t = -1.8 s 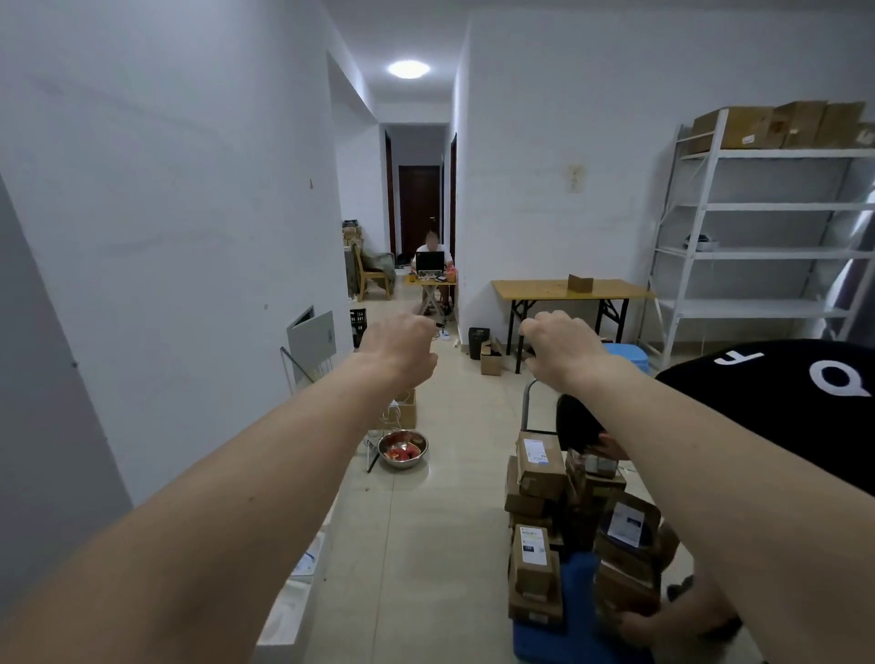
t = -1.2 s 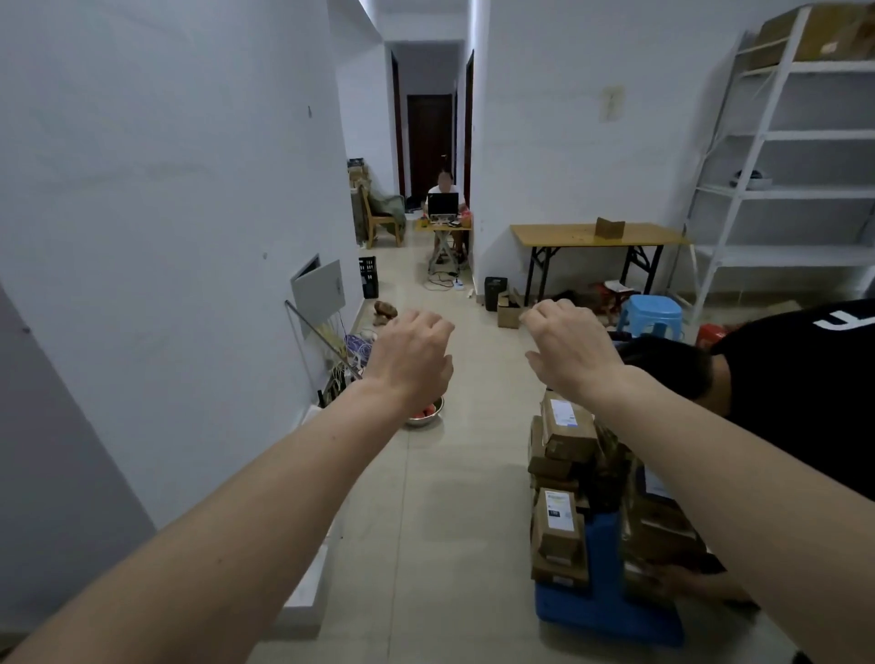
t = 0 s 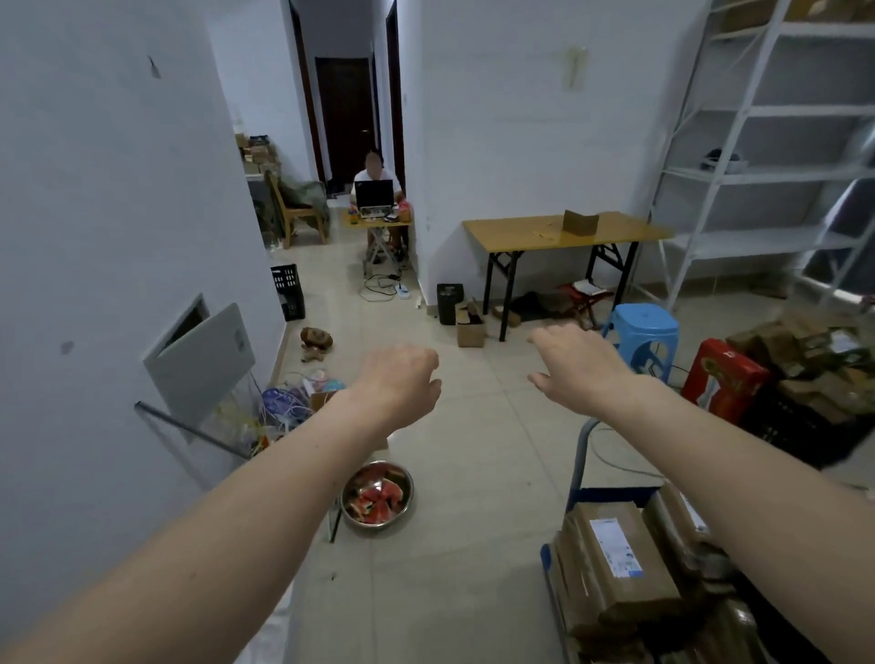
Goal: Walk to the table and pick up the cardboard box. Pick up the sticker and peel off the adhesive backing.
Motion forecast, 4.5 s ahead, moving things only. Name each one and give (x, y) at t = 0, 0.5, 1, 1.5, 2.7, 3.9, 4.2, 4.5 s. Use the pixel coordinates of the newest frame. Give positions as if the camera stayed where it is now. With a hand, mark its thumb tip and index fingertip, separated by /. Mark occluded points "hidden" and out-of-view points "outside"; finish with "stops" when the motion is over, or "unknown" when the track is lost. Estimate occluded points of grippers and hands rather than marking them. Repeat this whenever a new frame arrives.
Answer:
left hand: (439, 374)/(428, 367) (468, 259)/(466, 253) (474, 215)/(473, 214) (497, 199)/(496, 199) (570, 184)/(569, 185) (585, 186)/(583, 188) (574, 197)/(572, 197) (566, 210)/(563, 210)
right hand: (525, 368)/(534, 345) (518, 277)/(523, 262) (512, 228)/(517, 217) (523, 207)/(528, 200) (581, 186)/(583, 180) (592, 189)/(590, 185) (581, 197)/(577, 195) (573, 210)/(568, 207)

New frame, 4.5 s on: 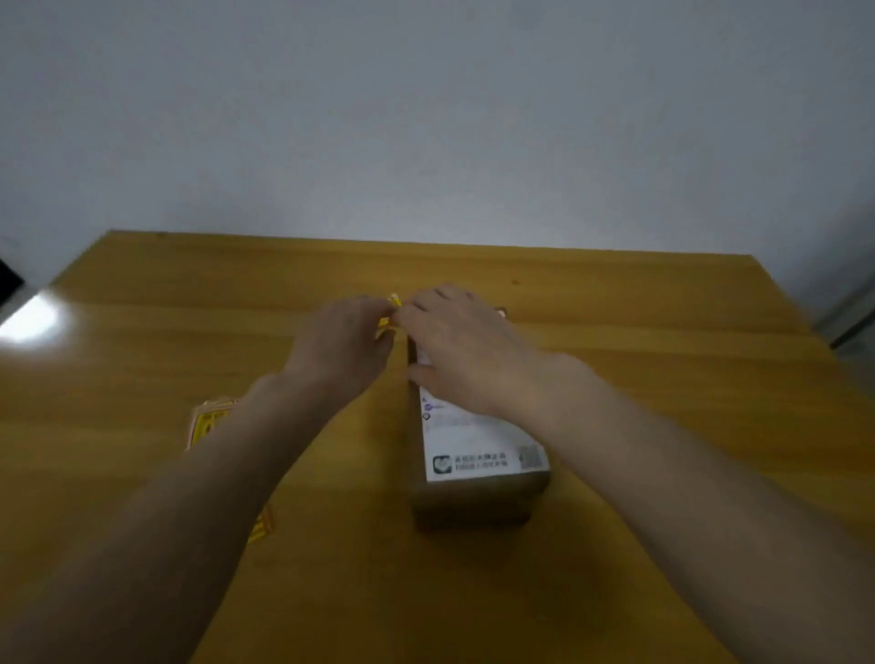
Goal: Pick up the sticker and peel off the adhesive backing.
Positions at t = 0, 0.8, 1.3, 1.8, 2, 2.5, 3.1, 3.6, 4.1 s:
yellow and red fragile sticker: (260, 524) (235, 528) (262, 627) outside outside (399, 648) (389, 649) (376, 649) (369, 642)
left hand: (392, 322)/(397, 307) outside/(168, 641) outside/(204, 624) outside outside outside outside outside outside
right hand: (402, 356)/(392, 314) (205, 626)/(230, 528) outside outside outside (417, 652)/outside outside outside outside

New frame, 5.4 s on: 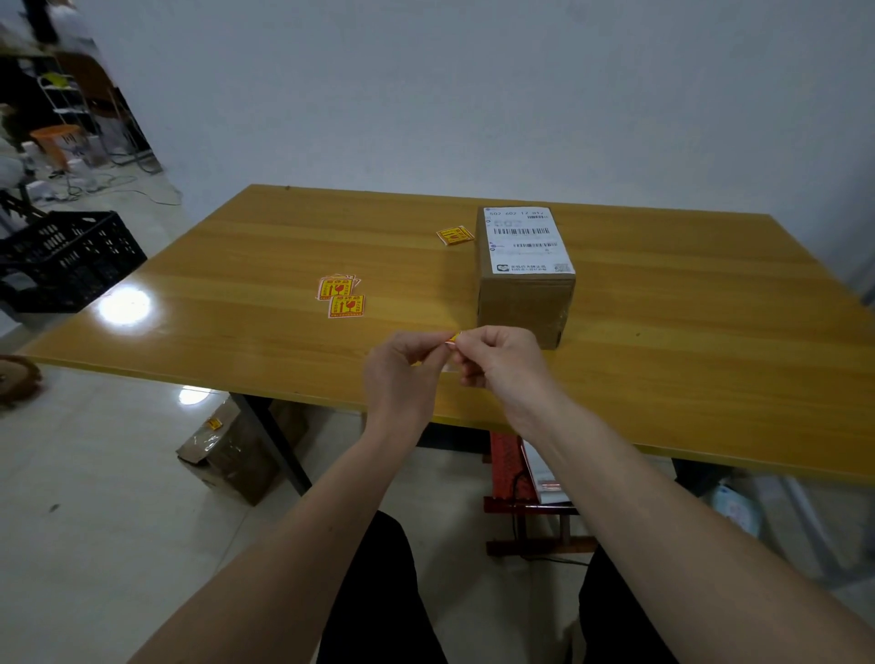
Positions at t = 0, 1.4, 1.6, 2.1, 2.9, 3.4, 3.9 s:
yellow and red fragile sticker: (450, 346) (457, 333) (451, 338) (457, 344) (458, 355) (456, 363) (456, 370)
left hand: (450, 345)/(455, 330) (452, 345)/(457, 330) (453, 345)/(455, 326) (454, 346)/(462, 332) (462, 348)/(469, 336) stops

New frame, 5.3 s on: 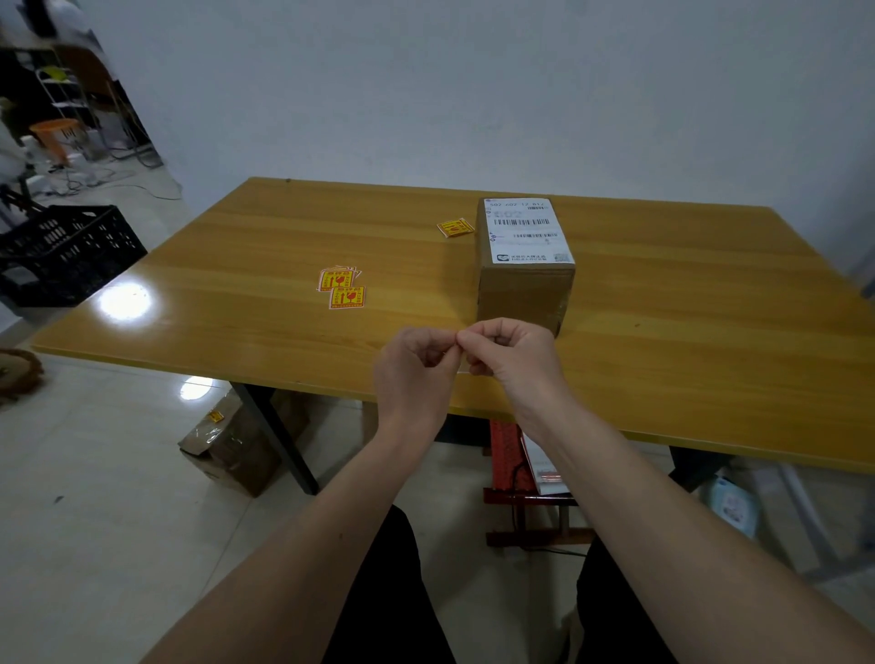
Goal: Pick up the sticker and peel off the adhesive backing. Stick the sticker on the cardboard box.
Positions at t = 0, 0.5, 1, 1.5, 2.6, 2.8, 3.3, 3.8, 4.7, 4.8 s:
yellow and red fragile sticker: (462, 361) (467, 361) (473, 349) (477, 333) (450, 329) (445, 330) (438, 328) (481, 338) (519, 343) (519, 345)
white sticker backing paper: hidden hidden hidden (482, 333) (470, 329) (470, 330) (480, 328) (556, 356) (558, 389) (556, 389)
left hand: (465, 341)/(472, 336) (474, 340)/(483, 330) (481, 336)/(488, 330) (468, 333)/(472, 335) (430, 325)/(430, 331) (424, 325)/(423, 332) (412, 326)/(408, 331) (450, 330)/(451, 334) (495, 333)/(505, 335) (494, 335)/(504, 336)
right hand: (459, 338)/(458, 344) (463, 337)/(466, 341) (471, 333)/(474, 341) (475, 348)/(478, 346) (483, 341)/(485, 341) (485, 340)/(487, 340) (503, 340)/(506, 340) (566, 346)/(571, 351) (536, 334)/(527, 360) (527, 341)/(521, 359)

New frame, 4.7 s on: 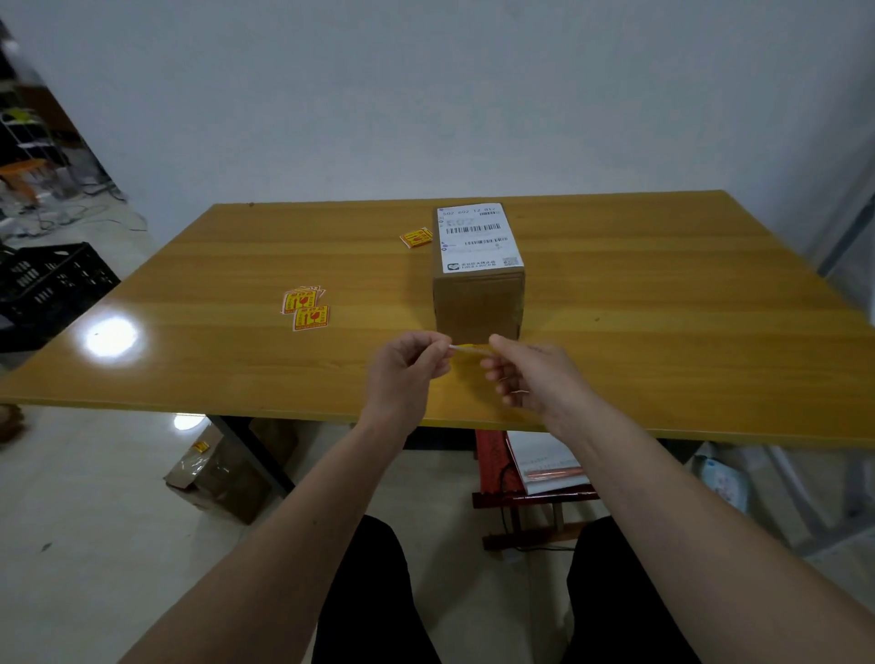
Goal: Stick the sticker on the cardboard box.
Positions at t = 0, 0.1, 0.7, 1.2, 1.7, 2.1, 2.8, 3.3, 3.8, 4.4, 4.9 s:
yellow and red fragile sticker: (469, 350) (470, 352) (461, 358) (462, 360) (463, 357) (467, 343) (478, 310) (462, 301) stops
left hand: (445, 343)/(454, 345) (444, 345)/(453, 346) (429, 342)/(431, 323) (443, 346)/(448, 347) (450, 357)/(452, 362) (459, 352)/(457, 351) (439, 301)/(427, 265) (435, 306)/(441, 263) (448, 298)/(442, 266) (447, 291)/(444, 269) (446, 289)/(443, 271)
right hand: (487, 340)/(480, 367) (479, 348)/(474, 366) (472, 362)/(470, 361) (479, 351)/(469, 354) (489, 339)/(494, 306) (486, 329)/(484, 333) (495, 303)/(495, 305) (475, 297)/(476, 293) (475, 295)/(477, 295) (475, 292)/(477, 295) (491, 288)/(476, 297)

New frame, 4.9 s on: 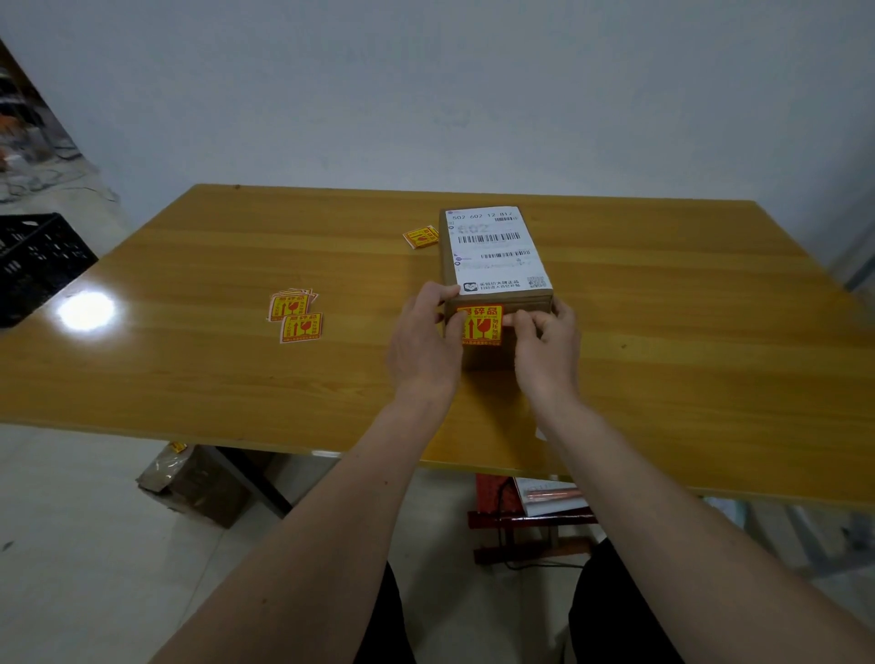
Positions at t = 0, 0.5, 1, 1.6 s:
left hand: (462, 312)/(459, 291) (461, 315)/(457, 290) (466, 327)/(457, 291) (474, 325)/(456, 292)
right hand: (513, 312)/(495, 323) (493, 314)/(535, 264) (495, 304)/(513, 273) (473, 329)/(515, 276)

